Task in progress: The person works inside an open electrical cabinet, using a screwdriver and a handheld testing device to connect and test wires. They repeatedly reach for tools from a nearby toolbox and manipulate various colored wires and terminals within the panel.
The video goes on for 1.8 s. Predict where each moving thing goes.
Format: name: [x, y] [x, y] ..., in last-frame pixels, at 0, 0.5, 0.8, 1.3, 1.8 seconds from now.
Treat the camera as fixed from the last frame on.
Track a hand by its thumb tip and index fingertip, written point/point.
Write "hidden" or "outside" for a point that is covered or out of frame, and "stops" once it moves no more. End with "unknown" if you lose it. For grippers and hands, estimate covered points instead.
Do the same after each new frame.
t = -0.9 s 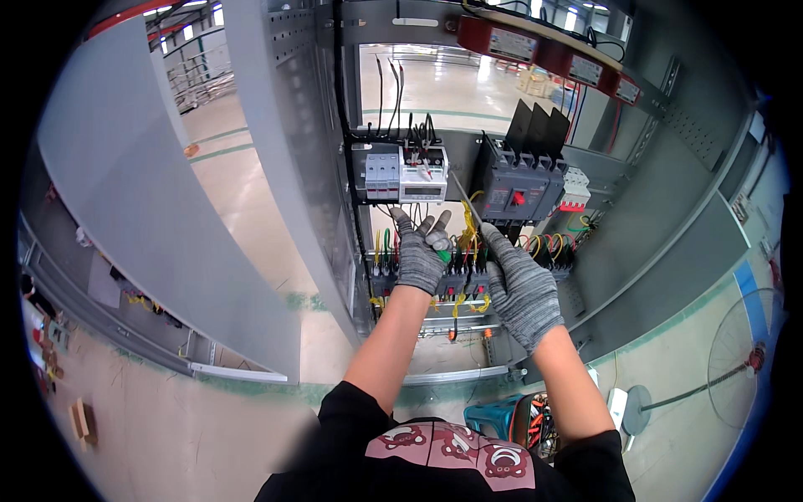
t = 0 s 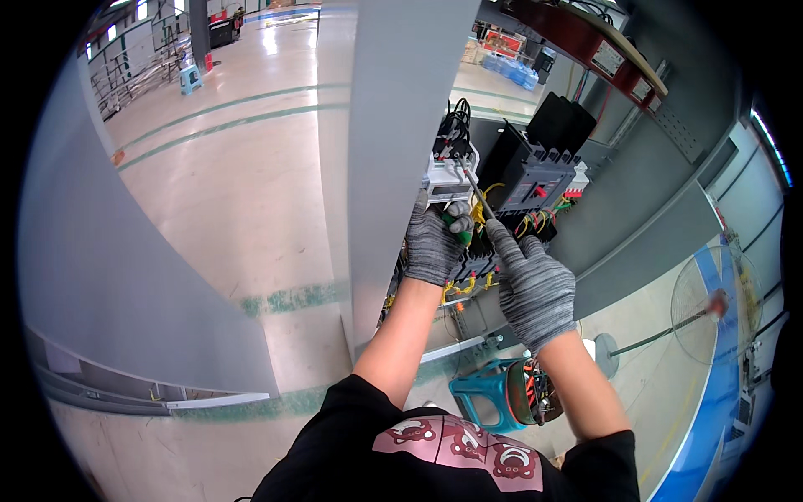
long metal-shaft screwdriver: [486, 207] [479, 196] [480, 199] [473, 194] [475, 209]
right hand: [512, 267]/[495, 219] [505, 248]/[491, 202] [496, 238]/[491, 205] [490, 246]/[484, 205] [486, 226]/[473, 204]

